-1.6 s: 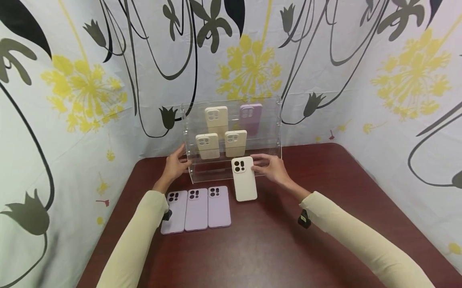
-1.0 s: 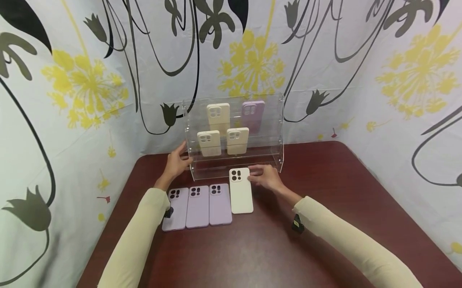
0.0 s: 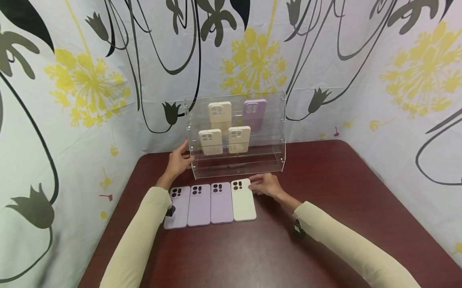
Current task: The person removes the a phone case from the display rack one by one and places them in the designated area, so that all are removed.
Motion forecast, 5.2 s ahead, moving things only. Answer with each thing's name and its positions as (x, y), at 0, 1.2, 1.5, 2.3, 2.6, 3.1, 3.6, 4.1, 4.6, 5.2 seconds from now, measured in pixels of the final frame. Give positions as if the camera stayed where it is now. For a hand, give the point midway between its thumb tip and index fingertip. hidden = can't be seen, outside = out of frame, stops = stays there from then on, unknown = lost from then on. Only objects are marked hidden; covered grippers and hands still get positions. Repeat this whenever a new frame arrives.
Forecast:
cream phone case: (239, 140) (239, 140) (239, 140) (239, 140) (239, 140) (238, 139) (240, 135) (244, 129) (248, 128) (251, 138)
right hand: (253, 183) (255, 167) (253, 157) (254, 139) (253, 134) (250, 132) (252, 127) (256, 122) (262, 120) (265, 129)

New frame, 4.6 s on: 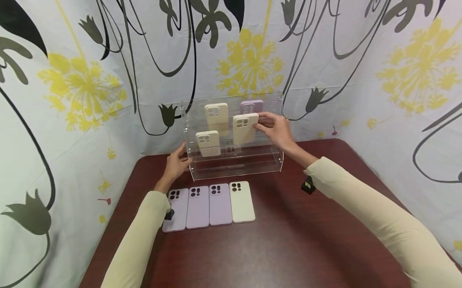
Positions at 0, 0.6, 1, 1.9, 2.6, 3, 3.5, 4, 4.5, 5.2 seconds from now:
cream phone case: (245, 129) (248, 139) (251, 150) (259, 172) (262, 188) (262, 194) (263, 197) stops
right hand: (258, 121) (262, 130) (264, 136) (269, 158) (271, 171) (271, 178) (271, 181) (271, 183) (268, 177) (248, 156)

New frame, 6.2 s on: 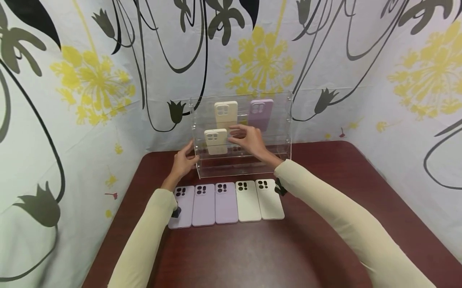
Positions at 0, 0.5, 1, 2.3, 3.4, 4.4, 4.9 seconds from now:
cream phone case: (217, 142) (216, 141) (216, 140) (240, 130) (272, 128) (289, 154) (292, 169)
right hand: (232, 134) (226, 132) (226, 131) (251, 120) (284, 118) (301, 140) (302, 154)

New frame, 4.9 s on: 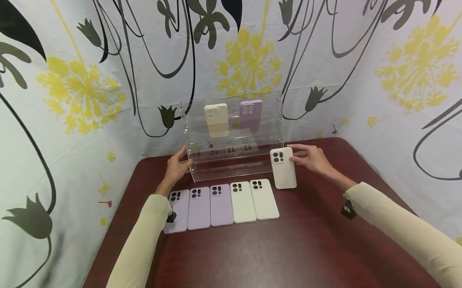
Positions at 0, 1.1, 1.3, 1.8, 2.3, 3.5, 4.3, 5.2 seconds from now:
cream phone case: (284, 168) (286, 191) (286, 194) stops
right hand: (293, 152) (294, 173) (294, 177) (294, 180) (294, 179) (277, 131) (266, 110) (263, 106)

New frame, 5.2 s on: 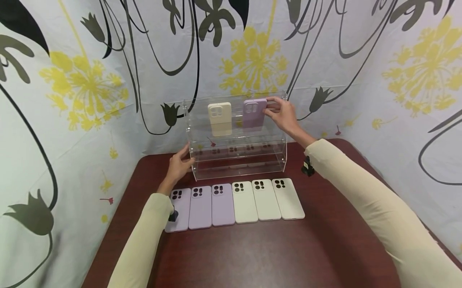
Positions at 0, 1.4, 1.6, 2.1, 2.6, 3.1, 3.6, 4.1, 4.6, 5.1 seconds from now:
purple phone case: (254, 114) (267, 103) (268, 106) (278, 122) (293, 139) (303, 156) (310, 170) (309, 180) (307, 186) (309, 192)
right hand: (268, 106) (283, 93) (284, 95) (293, 105) (306, 123) (315, 140) (321, 154) (319, 163) (315, 169) (316, 176)

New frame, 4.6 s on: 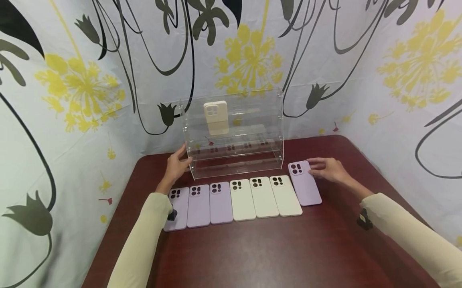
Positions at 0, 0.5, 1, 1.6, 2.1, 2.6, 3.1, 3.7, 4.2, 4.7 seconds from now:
purple phone case: (305, 183) (306, 189) (308, 192) stops
right hand: (312, 166) (313, 173) (314, 177) (314, 173) (300, 156) (284, 141) (274, 131) (257, 121) (239, 111) (225, 108)

